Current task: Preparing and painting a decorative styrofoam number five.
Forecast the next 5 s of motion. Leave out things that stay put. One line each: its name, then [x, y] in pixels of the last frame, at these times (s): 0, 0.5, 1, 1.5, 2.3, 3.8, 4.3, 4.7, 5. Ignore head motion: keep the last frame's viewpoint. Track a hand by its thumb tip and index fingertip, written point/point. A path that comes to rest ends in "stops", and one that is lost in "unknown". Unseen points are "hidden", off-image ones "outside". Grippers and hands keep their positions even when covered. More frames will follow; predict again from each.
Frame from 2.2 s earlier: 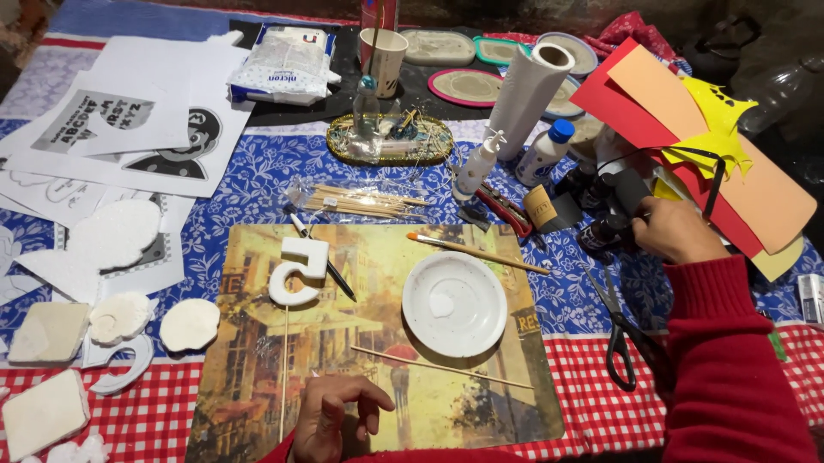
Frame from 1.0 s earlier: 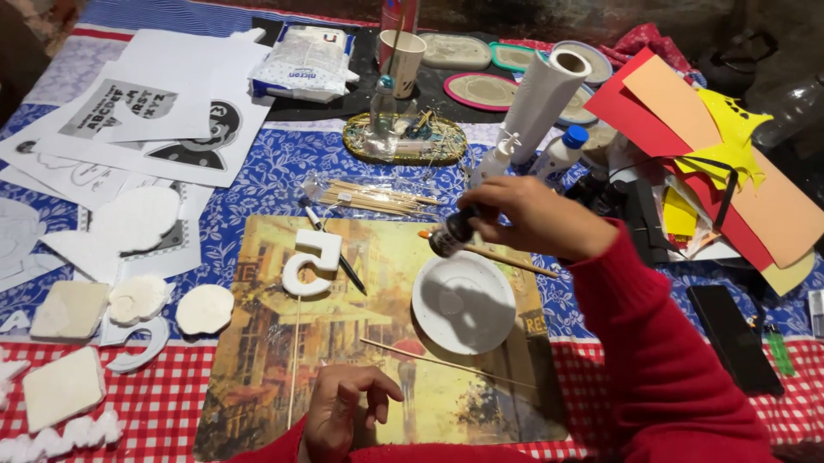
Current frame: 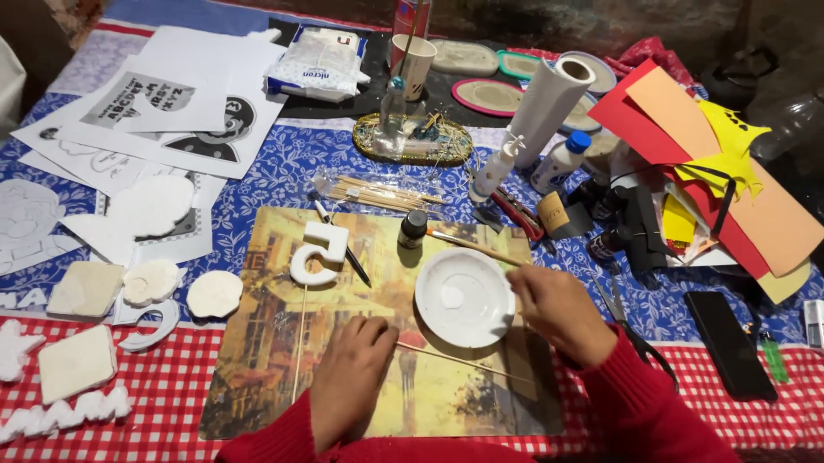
small white plate: [465, 298] [463, 289] [528, 291] [543, 292] stops
single wooden skewer: [457, 360] [415, 269] [374, 180] [377, 168] stops
paper towel roll: [550, 107] [550, 107] [550, 107] [550, 107] [550, 105] [436, 369] [500, 366] [496, 351] [503, 360]
paper towel sheet: hidden hidden hidden hidden hidden hidden [404, 374] [401, 351] [393, 361]
left hand: [383, 358]/[395, 332] [332, 277]/[327, 270] [289, 186]/[291, 192] [306, 151]/[313, 148] [367, 254]/[376, 232] [413, 321]/[432, 298] [375, 316]/[392, 294] [333, 314]/[347, 299] [297, 326]/[308, 309]
right hand: [507, 286]/[516, 283] [507, 304]/[499, 303] [574, 303]/[565, 297] [592, 301]/[584, 296] [592, 102]/[590, 46] [537, 315]/[452, 298] [564, 367]/[470, 327] [537, 347]/[469, 312] [528, 357]/[484, 323]

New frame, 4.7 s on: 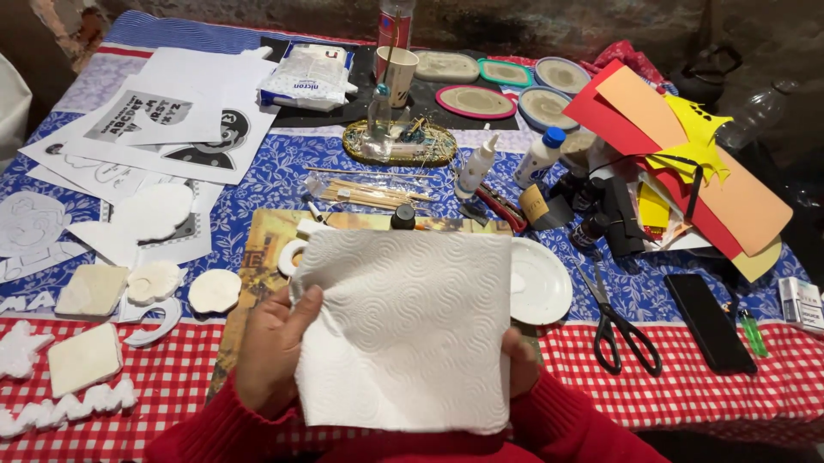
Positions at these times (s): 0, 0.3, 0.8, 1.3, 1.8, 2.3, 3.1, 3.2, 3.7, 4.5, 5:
paper towel roll: [479, 332] [486, 339] [614, 191] [542, 70] [514, 100] [511, 108] stops
paper towel sheet: [386, 331] [380, 340] [285, 336] [427, 328] [399, 316] [399, 332] stops
styrofoam number five on a stick: [297, 248] [297, 248] [297, 248] [297, 248] [297, 248] [297, 248] [306, 250] [310, 250] [301, 241] [397, 255] [413, 282]
wooden paintbrush with orange bristles: [460, 235] [460, 235] [460, 235] [460, 235] [460, 235] [460, 235] [445, 226] [447, 226] [598, 149] [508, 313] [513, 312]
left hand: [320, 293]/[334, 281] [287, 306]/[297, 291] [208, 345]/[214, 330] [394, 382]/[402, 379] [364, 353]/[376, 352] [351, 361]/[360, 355] [294, 270]/[283, 256] [316, 277]/[293, 257] [306, 268]/[294, 239] [350, 234]/[401, 253] [374, 263]/[418, 285]
right hand: [509, 315]/[449, 291] [501, 325]/[464, 301] [636, 168]/[588, 168] [522, 80]/[570, 40] [499, 101]/[546, 71] [537, 91]/[560, 70] [462, 225]/[468, 217] [460, 208]/[469, 202] [584, 170]/[592, 151] [476, 287]/[482, 270] [456, 284]/[463, 266]

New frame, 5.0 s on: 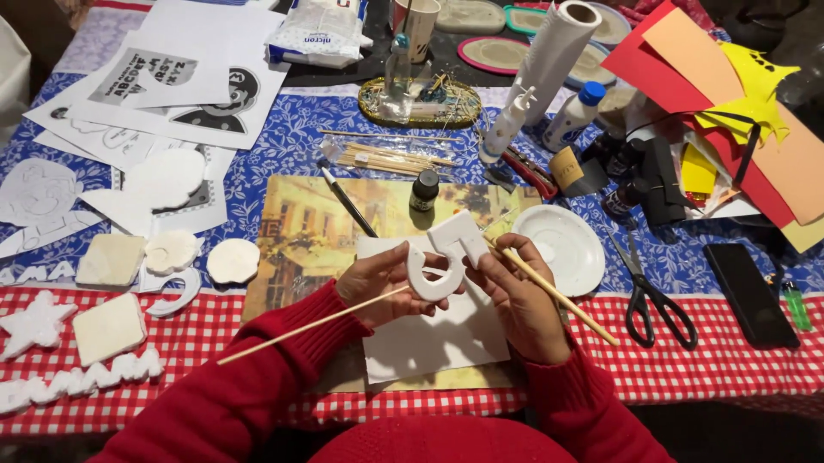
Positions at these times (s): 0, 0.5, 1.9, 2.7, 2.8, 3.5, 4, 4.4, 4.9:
styrofoam number five on a stick: [444, 257] [489, 190] [441, 196] [439, 198] stops
wooden paintbrush with orange bristles: [551, 289] [600, 202] [642, 275] [653, 236] [650, 234] [657, 235] [649, 236] [649, 250] [651, 297]
left hand: [402, 235]/[448, 259] [386, 281]/[409, 277] [411, 296]/[426, 305] [402, 286]/[415, 297] stops
right hand: [490, 259]/[497, 239] [538, 176]/[553, 157] [641, 239]/[598, 223] [610, 234]/[606, 242] [608, 232]/[604, 241] [610, 230]/[605, 242] [620, 225]/[609, 239] [635, 240]/[619, 246] [608, 277]/[606, 261]

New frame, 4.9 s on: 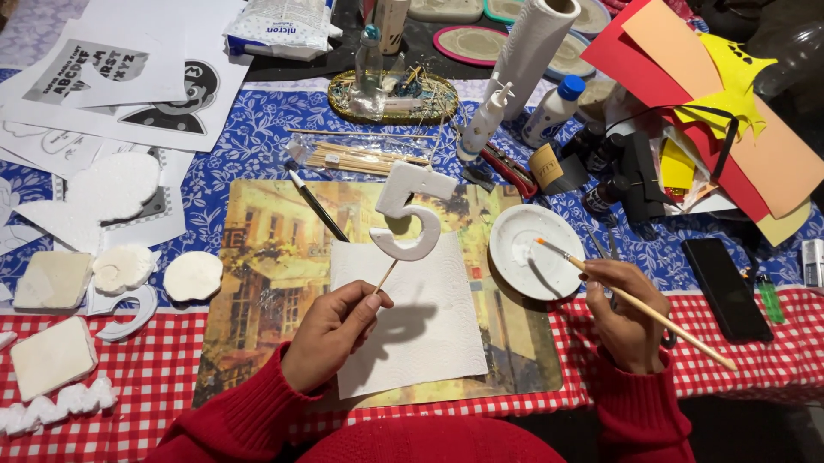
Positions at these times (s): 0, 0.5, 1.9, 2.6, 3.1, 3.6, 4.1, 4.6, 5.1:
styrofoam number five on a stick: [412, 211] [413, 212] [396, 293] [395, 283] stops
wooden paintbrush with orange bristles: [636, 304] [619, 271] [541, 274] [495, 263] [490, 270] [480, 272] [485, 275] [483, 273] [505, 271]
left hand: [375, 300]/[388, 312] [376, 300]/[389, 313] [379, 327]/[363, 302] [392, 320]/[370, 257] stops
right hand: [592, 282]/[589, 265] [620, 259]/[605, 265] [478, 268]/[477, 256] [446, 270]/[444, 262] [447, 271]/[442, 265] [440, 274]/[435, 267] [443, 275]/[441, 270] [445, 268]/[440, 265] [457, 265]/[453, 262]

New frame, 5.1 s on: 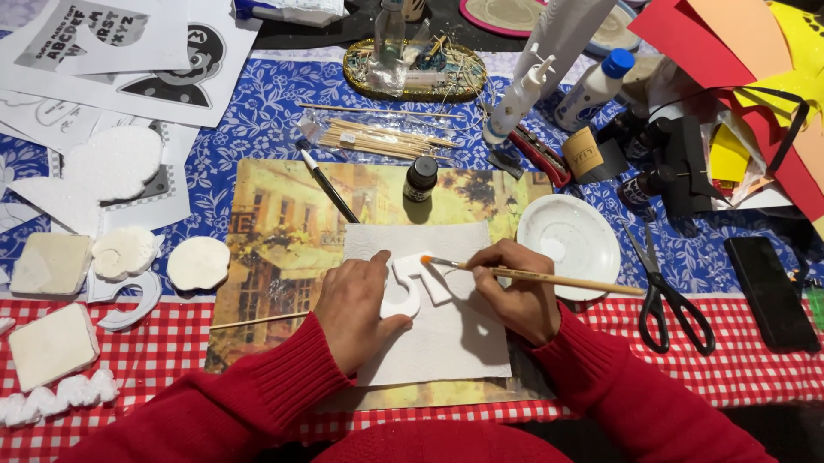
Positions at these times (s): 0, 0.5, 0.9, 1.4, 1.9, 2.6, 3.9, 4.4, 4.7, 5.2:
wooden paintbrush with orange bristles: [532, 275] [533, 274] [545, 280] [518, 286] [523, 294] [524, 290] [511, 285] [525, 282] [534, 285] [549, 281]
left hand: [408, 323]/[383, 250] [407, 325]/[383, 252] [406, 322]/[382, 252] [406, 323]/[389, 273] [407, 322]/[387, 273] [407, 322]/[387, 273] [408, 322]/[388, 266] stops
right hand: [479, 265]/[475, 262] [479, 265]/[475, 261] [490, 272]/[485, 270] [467, 281]/[463, 274] [467, 292]/[463, 286] [471, 281]/[466, 276] [458, 281]/[453, 273] [471, 277]/[468, 272] [481, 278]/[477, 274] [490, 277]/[485, 276]

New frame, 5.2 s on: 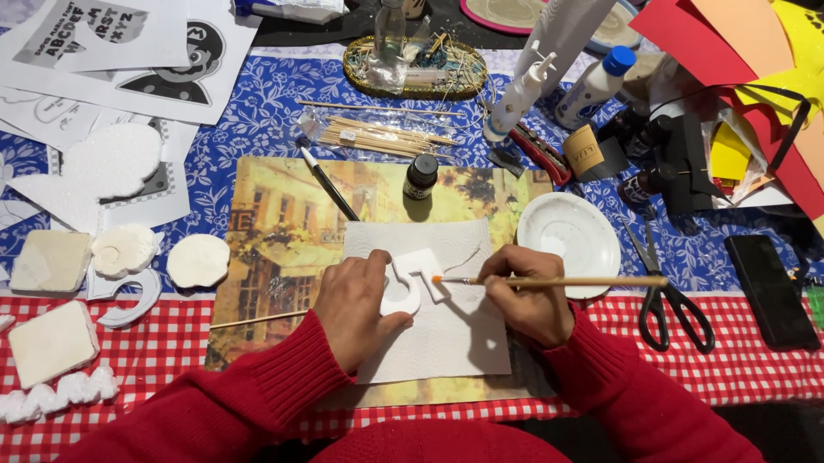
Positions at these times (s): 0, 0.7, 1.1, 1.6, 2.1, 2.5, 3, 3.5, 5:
wooden paintbrush with orange bristles: [550, 280] [678, 203] [666, 205] [693, 203] [683, 212] [709, 211] [670, 209] [659, 212] [534, 286]
right hand: [491, 276]/[485, 276] [622, 205]/[615, 220] [609, 208]/[605, 219] [627, 204]/[619, 220] [652, 207]/[643, 214] [656, 210]/[648, 218] [662, 190]/[656, 210] [662, 199]/[646, 209] [479, 275]/[476, 283]

